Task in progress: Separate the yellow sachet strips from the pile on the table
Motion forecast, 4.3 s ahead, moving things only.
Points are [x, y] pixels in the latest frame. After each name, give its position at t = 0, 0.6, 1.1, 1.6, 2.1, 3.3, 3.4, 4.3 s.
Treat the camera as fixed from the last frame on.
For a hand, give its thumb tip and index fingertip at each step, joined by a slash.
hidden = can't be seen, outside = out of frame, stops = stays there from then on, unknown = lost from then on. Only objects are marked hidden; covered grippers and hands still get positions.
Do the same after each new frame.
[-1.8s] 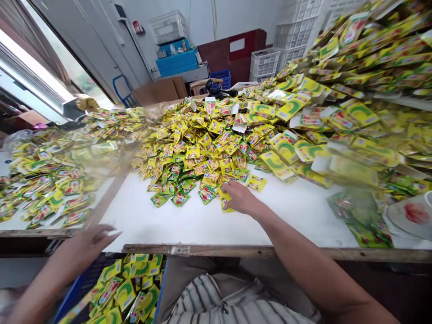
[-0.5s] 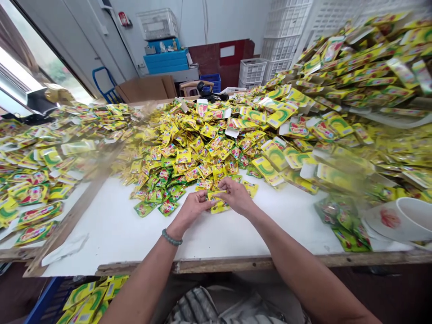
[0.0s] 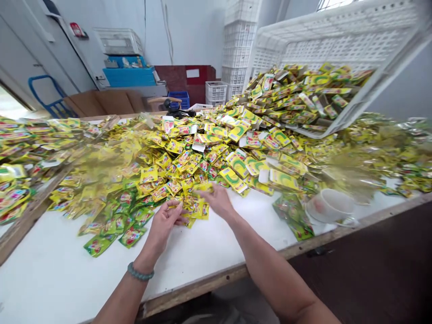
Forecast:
yellow printed carton: [204, 187] [205, 187] [179, 217] [181, 220] [179, 220] [177, 219] [176, 219] [176, 215]
yellow sachet: hidden hidden [196, 190] [195, 201] [196, 200] hidden hidden hidden
left hand: [184, 205]/[180, 204] [157, 196]/[171, 206] [183, 211]/[180, 203] [184, 213]/[183, 206] [183, 212]/[182, 206] [180, 208]/[179, 203] [179, 208]/[179, 203] [180, 211]/[176, 199]
right hand: [198, 189]/[201, 191] [203, 190]/[205, 188] [194, 192]/[197, 191] [195, 205]/[193, 204] [201, 201]/[196, 195] [188, 201]/[188, 201] [185, 205]/[185, 205] [183, 206]/[183, 204]

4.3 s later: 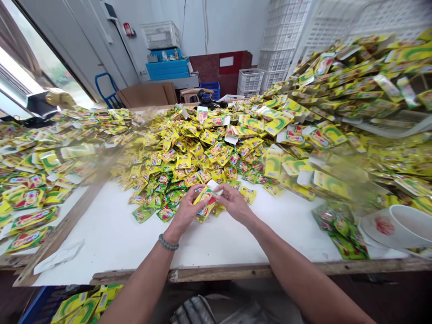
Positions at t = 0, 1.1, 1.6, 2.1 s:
yellow printed carton: [205, 202] [201, 205] [175, 223] hidden
left hand: [210, 199]/[206, 187] [203, 192]/[197, 188] [184, 212]/[180, 203] [147, 220]/[139, 232]
right hand: [213, 195]/[212, 193] [210, 197]/[204, 191] [217, 189]/[214, 189] [229, 189]/[229, 178]

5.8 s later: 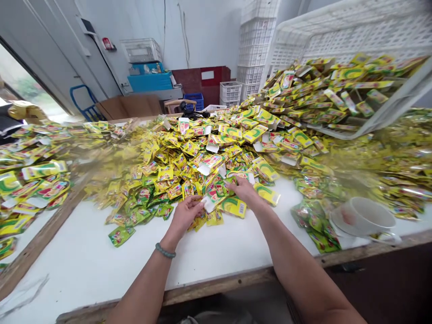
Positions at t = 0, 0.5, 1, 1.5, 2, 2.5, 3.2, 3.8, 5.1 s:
yellow printed carton: [217, 193] [195, 192] [201, 222] [193, 228] [171, 224] [178, 224] [187, 232] [189, 227] [182, 214]
green sachet: hidden hidden [210, 193] [210, 209] [214, 229] [210, 248] stops
left hand: [207, 201]/[202, 198] [185, 195]/[183, 189] [207, 215]/[201, 203] [203, 214]/[199, 207] [178, 211]/[171, 203] [183, 211]/[179, 203] [197, 218]/[194, 210] [195, 214]/[193, 205] [187, 209]/[180, 196]

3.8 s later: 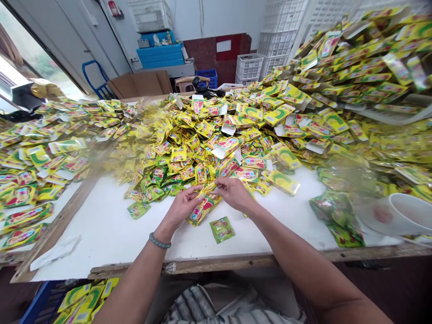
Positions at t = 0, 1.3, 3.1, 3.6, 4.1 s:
yellow printed carton: [201, 209] [195, 196] [185, 218] hidden hidden
green sachet: [222, 229] [222, 229] [222, 229] [216, 223] [213, 206]
left hand: [208, 197]/[206, 188] [200, 191]/[192, 178] [191, 207]/[185, 190] [147, 223]/[140, 230] [204, 200]/[196, 195]
right hand: [211, 191]/[213, 191] [203, 188]/[205, 184] [203, 204]/[202, 206] [218, 226]/[216, 213] [213, 208]/[213, 196]

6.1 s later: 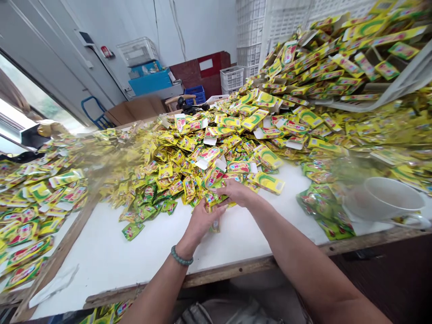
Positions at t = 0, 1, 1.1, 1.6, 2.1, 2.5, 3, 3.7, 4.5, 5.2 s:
yellow printed carton: [214, 198] [202, 221] [200, 221] [197, 224] [197, 222] [199, 225] [193, 214] [195, 217] [188, 216] hidden
right hand: [208, 191]/[211, 188] [204, 197]/[204, 192] [205, 196]/[207, 195] [203, 200]/[203, 196] [205, 202]/[201, 199] [197, 206]/[195, 202] [198, 202]/[197, 207] [194, 201]/[198, 203] [193, 202]/[188, 202] [213, 181]/[218, 165]

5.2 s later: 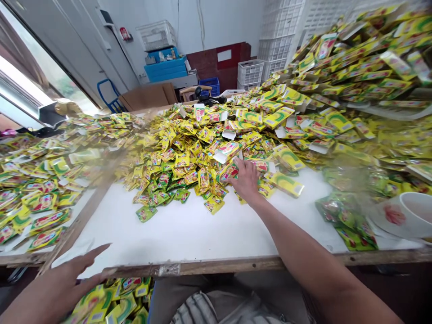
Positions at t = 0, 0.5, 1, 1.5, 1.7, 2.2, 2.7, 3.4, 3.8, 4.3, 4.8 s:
yellow printed carton: [229, 173] [211, 183] [175, 215] [175, 214] [191, 210] [200, 216] [203, 220] [203, 216] [201, 218] [198, 216] [199, 214]
green sachet: hidden hidden hidden [204, 185] [216, 191] [219, 200] [213, 201] [213, 196] [209, 196] [208, 194] hidden
left hand: [108, 262]/[110, 243] [206, 196]/[197, 178] [183, 206]/[182, 201] [181, 202]/[178, 198] [196, 198]/[195, 197] [205, 205]/[205, 201] [210, 207]/[212, 198] [209, 203]/[208, 196] [208, 203]/[207, 197] [206, 200]/[206, 196] [206, 199]/[204, 195]
right hand: [229, 175]/[236, 159] [224, 172]/[229, 167] [204, 203]/[193, 190] [207, 183]/[205, 179] [215, 184]/[215, 179] [219, 191]/[210, 193] [207, 190]/[204, 194] [212, 187]/[222, 187] [208, 193]/[213, 195] [208, 196]/[212, 194] [206, 202]/[206, 205]

